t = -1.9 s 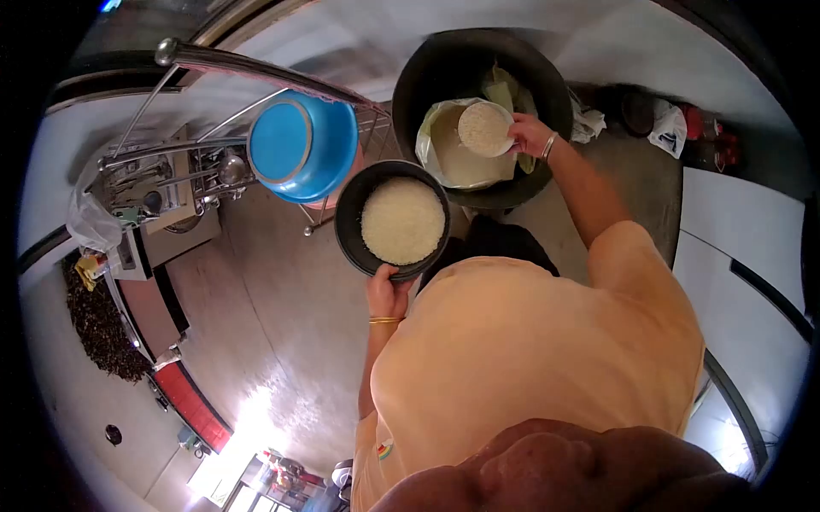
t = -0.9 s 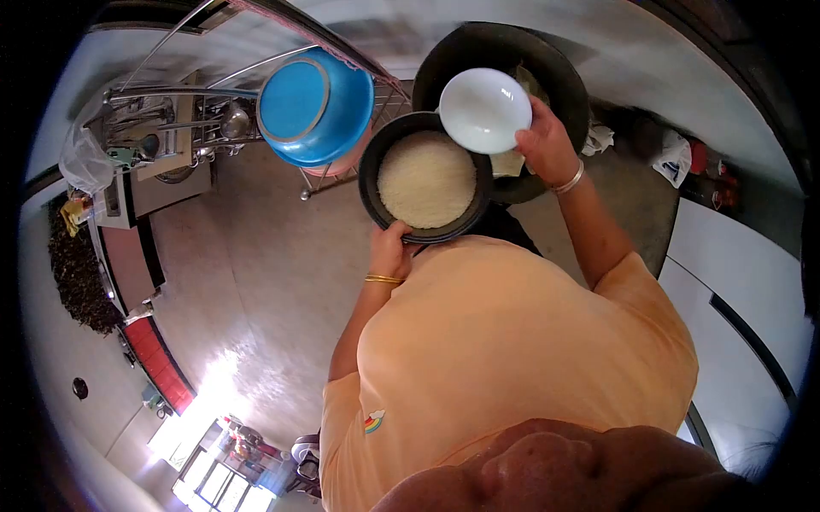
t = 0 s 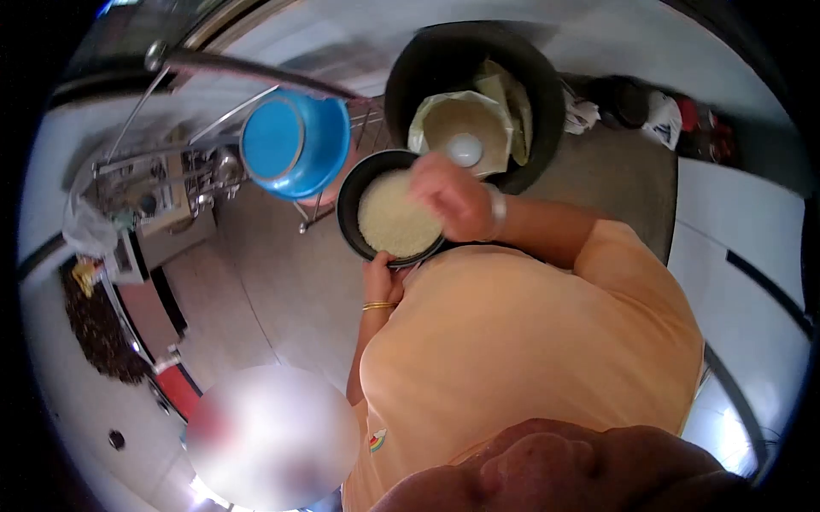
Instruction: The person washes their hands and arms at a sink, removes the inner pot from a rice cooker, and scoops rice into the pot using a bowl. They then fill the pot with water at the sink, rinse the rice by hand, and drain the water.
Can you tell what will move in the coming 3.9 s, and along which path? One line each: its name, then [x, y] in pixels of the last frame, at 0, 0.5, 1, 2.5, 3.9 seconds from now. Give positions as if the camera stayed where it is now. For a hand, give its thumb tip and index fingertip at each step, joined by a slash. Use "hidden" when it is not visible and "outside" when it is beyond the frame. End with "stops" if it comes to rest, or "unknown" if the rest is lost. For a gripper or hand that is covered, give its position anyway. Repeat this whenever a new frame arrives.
rice cooker inner pot: [393, 209] [420, 199] [369, 227] [371, 240] [344, 337]
large dark round lid: hidden hidden [553, 144] [534, 142] [463, 108]
left hand: [392, 256]/[392, 243] [406, 245]/[412, 237] [368, 275]/[373, 269] [371, 284]/[378, 285] [375, 361]/[375, 361]
right hand: [416, 188]/[405, 185] [459, 188]/[450, 180] [573, 160]/[569, 160] [543, 141]/[529, 145] [403, 160]/[421, 135]

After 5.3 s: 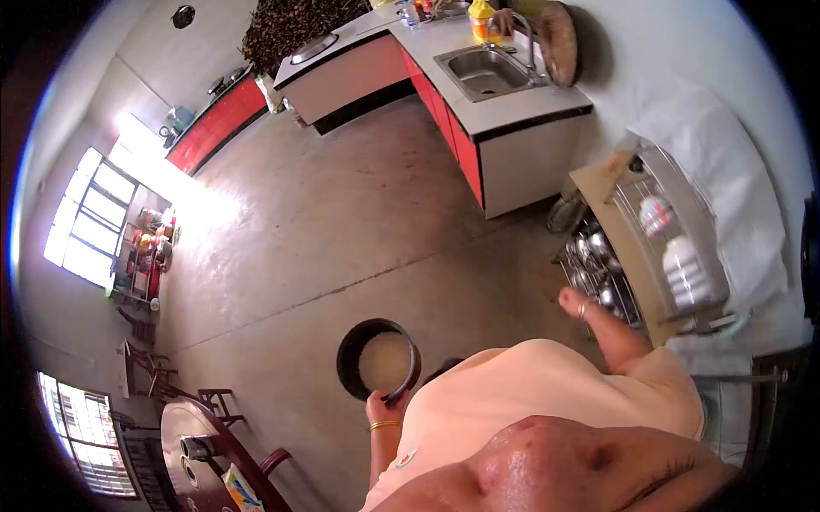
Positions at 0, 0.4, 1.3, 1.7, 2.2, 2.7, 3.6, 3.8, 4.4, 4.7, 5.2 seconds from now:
rice cooker inner pot: [378, 361] [341, 227] [449, 44] [472, 37] [470, 41] [470, 44] [468, 44] [468, 45] [465, 44] [468, 47] [464, 52]
chrome faucet handle: hidden hidden [531, 73] [544, 91] [530, 71] [527, 71] [528, 71] [526, 69] stops
left hand: [387, 392]/[388, 388] [341, 253]/[342, 254] [432, 49]/[437, 52] [457, 39]/[461, 43] [455, 43]/[460, 48] [456, 46]/[463, 52] [454, 45]/[461, 51] [454, 46]/[461, 53] [452, 45]/[458, 51] [454, 49]/[460, 54] [447, 53]/[452, 57]
right hand: [560, 302]/[563, 305] [471, 170]/[475, 172] [529, 66]/[534, 70] [542, 84]/[545, 89] [522, 65]/[530, 68] [514, 65]/[524, 70] [513, 66]/[524, 70] [512, 63]/[519, 70] [510, 59]/[521, 65] [510, 58]/[519, 64] [467, 46]/[474, 45]

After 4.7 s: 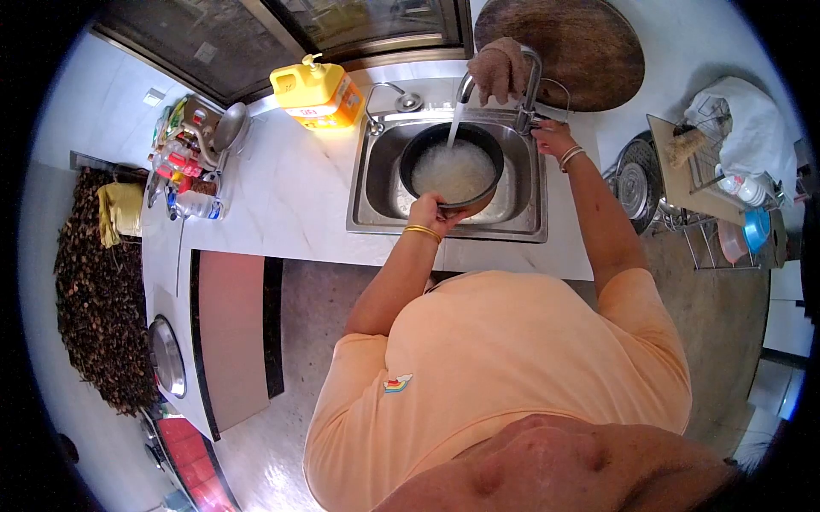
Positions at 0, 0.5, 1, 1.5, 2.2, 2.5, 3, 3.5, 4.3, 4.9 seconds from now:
rice cooker inner pot: [451, 170] [457, 186] [447, 204] [443, 206] stops
left hand: [441, 198]/[445, 192] [439, 217]/[442, 212] [423, 231]/[429, 223] [417, 232]/[419, 217] stops
right hand: [531, 130]/[537, 126] [461, 171]/[459, 156] [439, 243]/[439, 234] [447, 202]/[446, 198] [441, 205]/[440, 198] [420, 224]/[417, 211] [440, 200]/[436, 193] [421, 238]/[423, 230] [426, 242]/[422, 235] [438, 218]/[433, 197]

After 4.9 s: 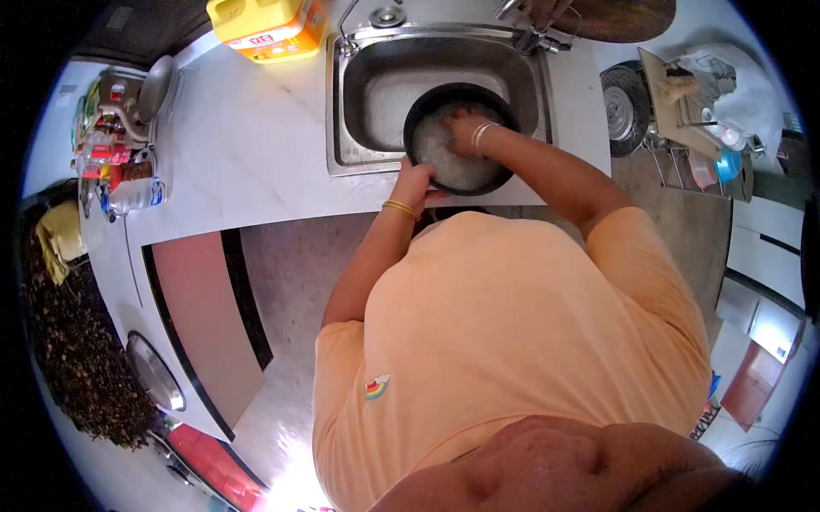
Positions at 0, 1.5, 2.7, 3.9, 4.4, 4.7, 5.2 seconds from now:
right hand: [453, 148]/[440, 123] [456, 153]/[449, 145] [438, 142]/[429, 123] [461, 152]/[453, 137] [455, 167]/[447, 158] [458, 130]/[447, 112] [437, 177]/[434, 164]

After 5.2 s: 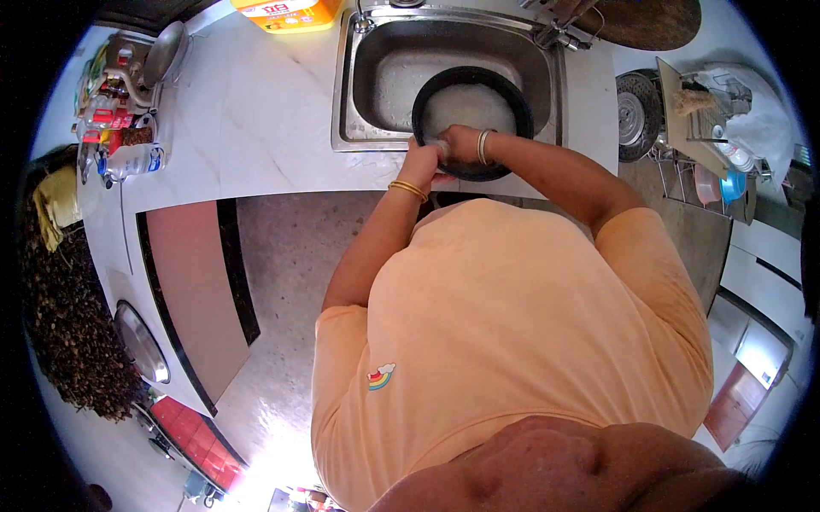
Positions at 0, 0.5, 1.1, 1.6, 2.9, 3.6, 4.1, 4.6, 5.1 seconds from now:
rice cooker inner pot: [473, 123] [473, 123] [472, 126] [472, 126] [441, 142] [465, 134] [472, 130] stops
left hand: [442, 153]/[435, 136] [440, 153]/[432, 136] [440, 154]/[433, 137] [440, 152]/[436, 139] [411, 173]/[411, 167] [444, 142]/[434, 117] [456, 126]/[446, 103] [468, 119]/[451, 102] [472, 121]/[442, 93]
right hand: [443, 161]/[441, 147] [463, 136]/[447, 111] [446, 132]/[438, 114] [460, 131]/[456, 118] [497, 124]/[494, 111] [508, 120]/[503, 112] [510, 119]/[505, 114] [510, 120]/[505, 116] [505, 126]/[504, 118]

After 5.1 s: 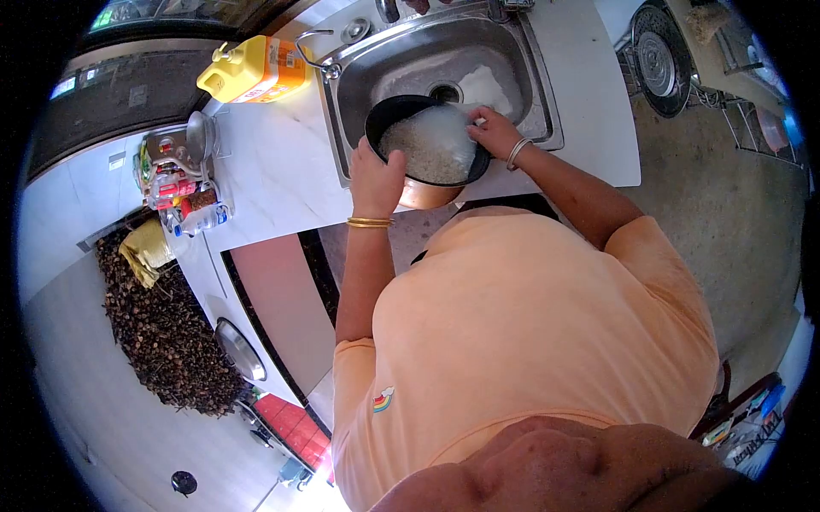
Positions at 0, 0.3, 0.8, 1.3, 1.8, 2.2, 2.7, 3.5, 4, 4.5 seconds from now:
rice cooker inner pot: [428, 150] [429, 150] [438, 146] [432, 153] [419, 159] [409, 165] [413, 168] [417, 167] stops
left hand: [396, 154]/[371, 135] [406, 145]/[385, 127] [425, 147]/[416, 162] [417, 145]/[409, 161] [398, 156]/[394, 172] [393, 159]/[389, 176] [399, 161]/[392, 178] [399, 151]/[393, 169] [400, 145]/[394, 163] [404, 152]/[397, 168]
right hand: [469, 129]/[469, 120] [466, 130]/[465, 118] [455, 108]/[461, 108] [460, 131]/[457, 126] [409, 54]/[395, 71] [458, 120]/[457, 113] [457, 146]/[453, 137] stops

